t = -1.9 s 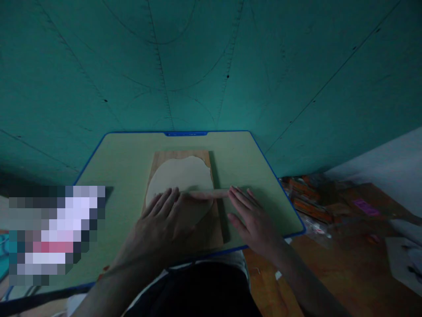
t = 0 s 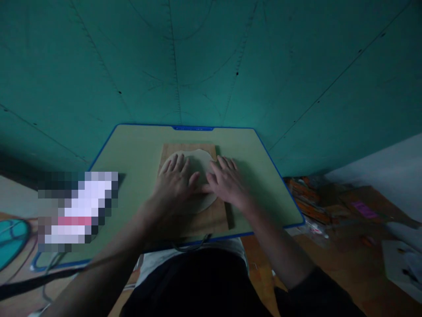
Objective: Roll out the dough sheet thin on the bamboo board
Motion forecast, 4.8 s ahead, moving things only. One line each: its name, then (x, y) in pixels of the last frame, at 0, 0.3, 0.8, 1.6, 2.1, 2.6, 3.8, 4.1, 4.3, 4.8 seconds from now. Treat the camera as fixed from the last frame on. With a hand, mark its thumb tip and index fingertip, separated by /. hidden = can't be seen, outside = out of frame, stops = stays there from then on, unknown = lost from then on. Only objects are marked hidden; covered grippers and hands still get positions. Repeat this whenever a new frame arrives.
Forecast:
wooden rolling pin: (203, 189) (209, 215) (210, 211) (211, 212) (185, 217) (198, 218) (182, 222) (180, 223) (187, 217) (180, 216)
left hand: (198, 175)/(195, 165) (198, 241)/(192, 205) (201, 232)/(193, 199) (187, 272)/(208, 252) (170, 278)/(191, 254) (214, 283)/(217, 274) outside/(71, 289) (147, 292)/(160, 290) (215, 279)/(218, 259) (201, 267)/(208, 251)
right hand: (207, 172)/(208, 163) (213, 230)/(208, 201) (211, 222)/(211, 194) (217, 203)/(215, 184) (160, 185)/(158, 179) (185, 191)/(178, 177) (160, 199)/(155, 186) (181, 198)/(169, 182) (181, 198)/(165, 183) (169, 197)/(155, 185)

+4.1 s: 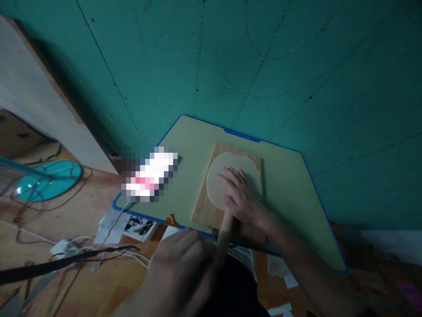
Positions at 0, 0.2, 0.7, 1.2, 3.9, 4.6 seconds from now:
wooden rolling pin: (229, 217) (231, 214) (223, 210) (205, 204) (222, 210) (224, 202)
left hand: (210, 264)/(219, 267) (254, 283)/(256, 265) (237, 265)/(243, 254) (193, 256)/(213, 243) unknown
right hand: (225, 194)/(216, 176) (226, 194)/(213, 176) (216, 189)/(205, 174) (183, 178)/(174, 165) (218, 239)/(220, 199) (242, 218)/(243, 219)

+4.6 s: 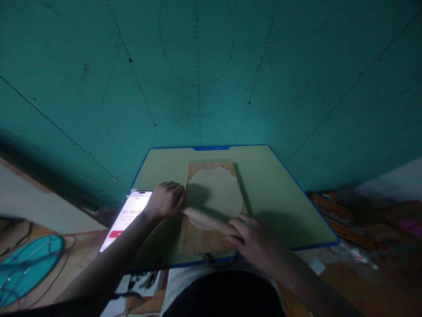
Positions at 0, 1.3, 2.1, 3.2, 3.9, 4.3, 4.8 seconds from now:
wooden rolling pin: (210, 221) (202, 217) (189, 228) (207, 217) (204, 219) (196, 226) (194, 227)
left hand: (186, 190)/(182, 198) (186, 196)/(192, 179) (165, 222)/(167, 216) (198, 199)/(196, 181) (194, 203)/(197, 183) (182, 213)/(189, 190) (177, 240)/(173, 213)
right hand: (231, 230)/(231, 232) (201, 234)/(201, 203) (223, 247)/(201, 236) (214, 242)/(213, 208) (210, 252)/(204, 219) (198, 268)/(193, 236) (208, 226)/(208, 205)

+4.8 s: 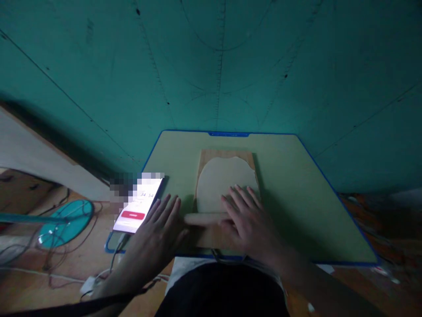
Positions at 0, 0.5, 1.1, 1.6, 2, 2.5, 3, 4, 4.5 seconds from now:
wooden rolling pin: (203, 219) (205, 195) (205, 191) (204, 192) (210, 195) (206, 181) (200, 177) (201, 184) (203, 175)
left hand: (184, 230)/(182, 202) (187, 189)/(183, 174) (189, 180)/(184, 170) (194, 175)/(189, 166) (217, 204)/(203, 176) (209, 184)/(194, 164) (201, 168)/(187, 158) (191, 187)/(192, 180) (205, 181)/(193, 165)
right hand: (218, 221)/(220, 198) (216, 170)/(215, 167) (217, 162)/(214, 163) (205, 179)/(209, 167) (213, 181)/(216, 170) (206, 159)/(205, 158) (197, 150)/(195, 146) (206, 164)/(200, 156) (208, 158)/(206, 151)

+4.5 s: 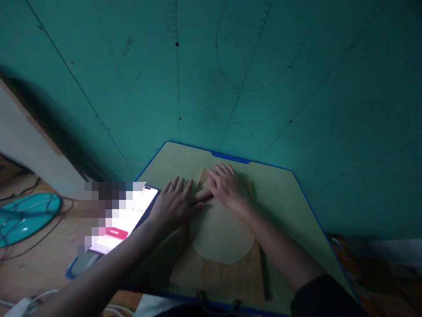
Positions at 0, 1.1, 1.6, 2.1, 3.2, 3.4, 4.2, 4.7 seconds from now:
wooden rolling pin: (200, 195) (197, 191) (204, 196) (211, 196) (221, 213) (229, 213) (209, 217) (203, 219)
left hand: (201, 203)/(192, 183) (203, 200)/(190, 180) (213, 220)/(201, 188) (224, 242)/(214, 203) (241, 280)/(253, 240) (245, 259)/(254, 234) (212, 269)/(225, 246) (203, 275)/(216, 248)
right hand: (209, 179)/(207, 171) (200, 172)/(198, 164) (203, 185)/(206, 169) (215, 191)/(212, 175) (238, 195)/(230, 184) (238, 192)/(231, 185) (195, 184)/(190, 177) (192, 185)/(187, 173)

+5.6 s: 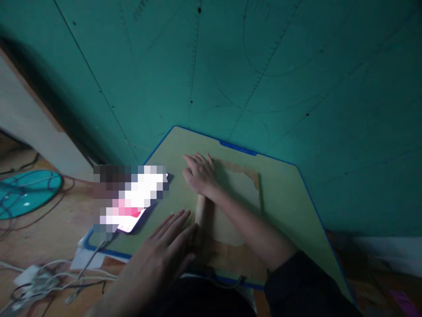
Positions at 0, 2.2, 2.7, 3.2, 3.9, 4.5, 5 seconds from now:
wooden rolling pin: (202, 203) (238, 204) (249, 204) (237, 220) (252, 217) (227, 210) (241, 214)
right hand: (187, 169)/(182, 157) (232, 209)/(233, 191) (250, 213)/(247, 189) (229, 230)/(227, 211) (240, 270)/(237, 240) (196, 262)/(197, 243) (227, 264)/(224, 244)

